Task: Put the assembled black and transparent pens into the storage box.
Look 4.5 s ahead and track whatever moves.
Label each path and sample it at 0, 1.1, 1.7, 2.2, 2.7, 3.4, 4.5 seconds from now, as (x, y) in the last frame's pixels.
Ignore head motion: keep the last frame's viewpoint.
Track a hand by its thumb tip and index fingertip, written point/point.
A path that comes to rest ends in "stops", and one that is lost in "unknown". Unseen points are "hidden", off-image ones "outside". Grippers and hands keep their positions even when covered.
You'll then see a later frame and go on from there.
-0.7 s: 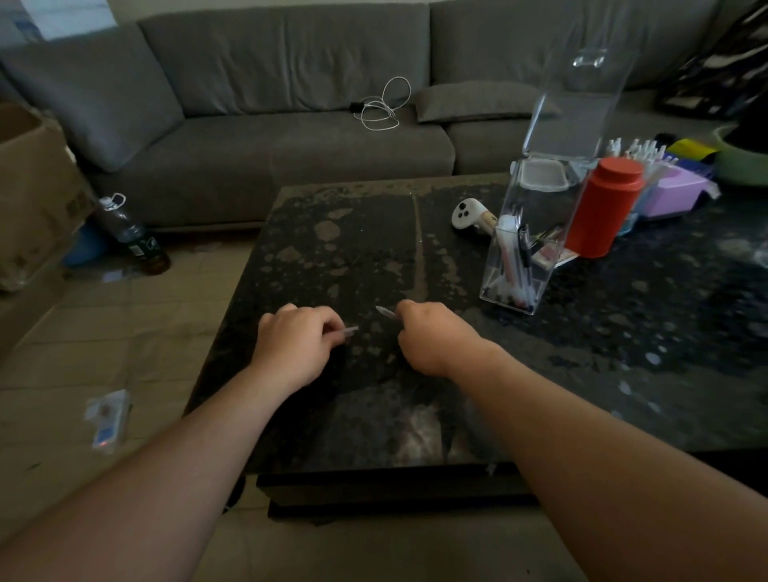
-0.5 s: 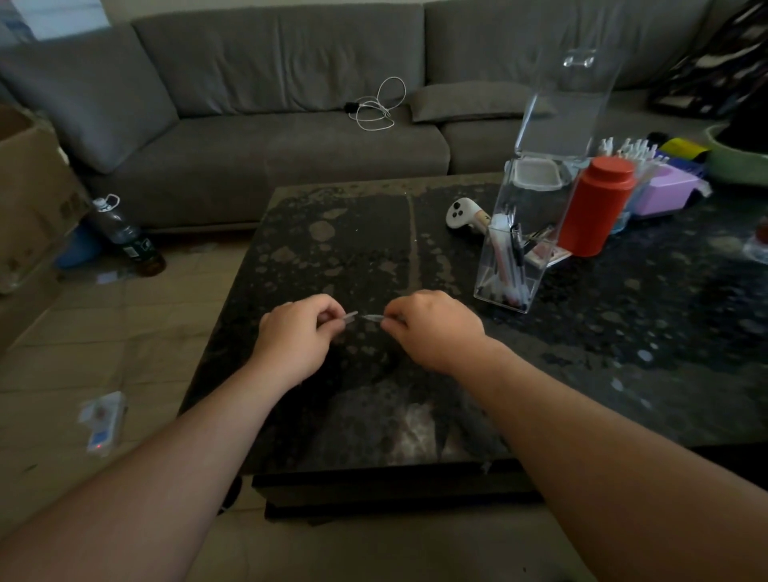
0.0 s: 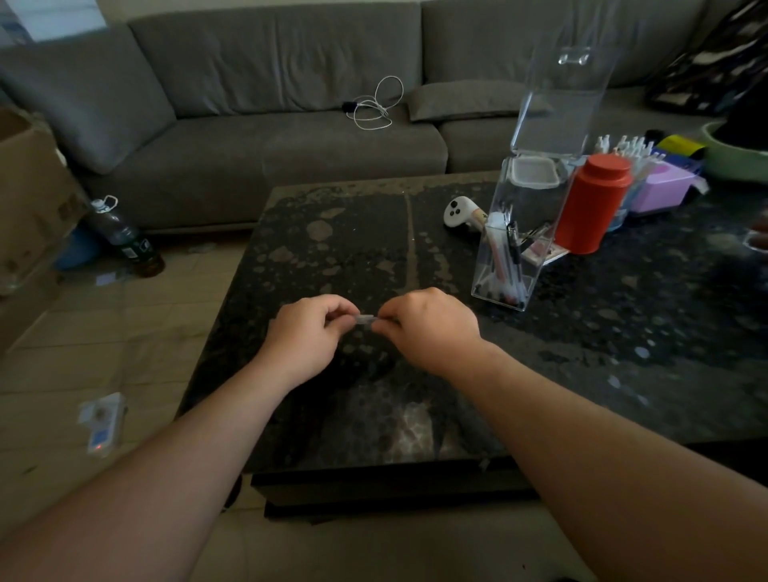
transparent pen: (372, 319) (563, 156) hidden hidden hidden hidden hidden
black pen: hidden (329, 356) (329, 356) (329, 356) (407, 326) (434, 311) (418, 299)
small dark translucent pen cap: hidden (278, 326) hidden hidden hidden (382, 319) (393, 304)
left hand: (351, 313)/(359, 311) (435, 298)/(434, 296) (320, 303)/(317, 291) (342, 336)/(334, 325) (372, 340)/(368, 316) (377, 329)/(380, 315) (385, 311)/(393, 298)
right hand: (372, 318)/(376, 319) (552, 154)/(544, 157) (510, 227)/(523, 181) (384, 355)/(374, 329) (399, 347)/(407, 325) (416, 311)/(402, 305) (397, 304)/(389, 303)

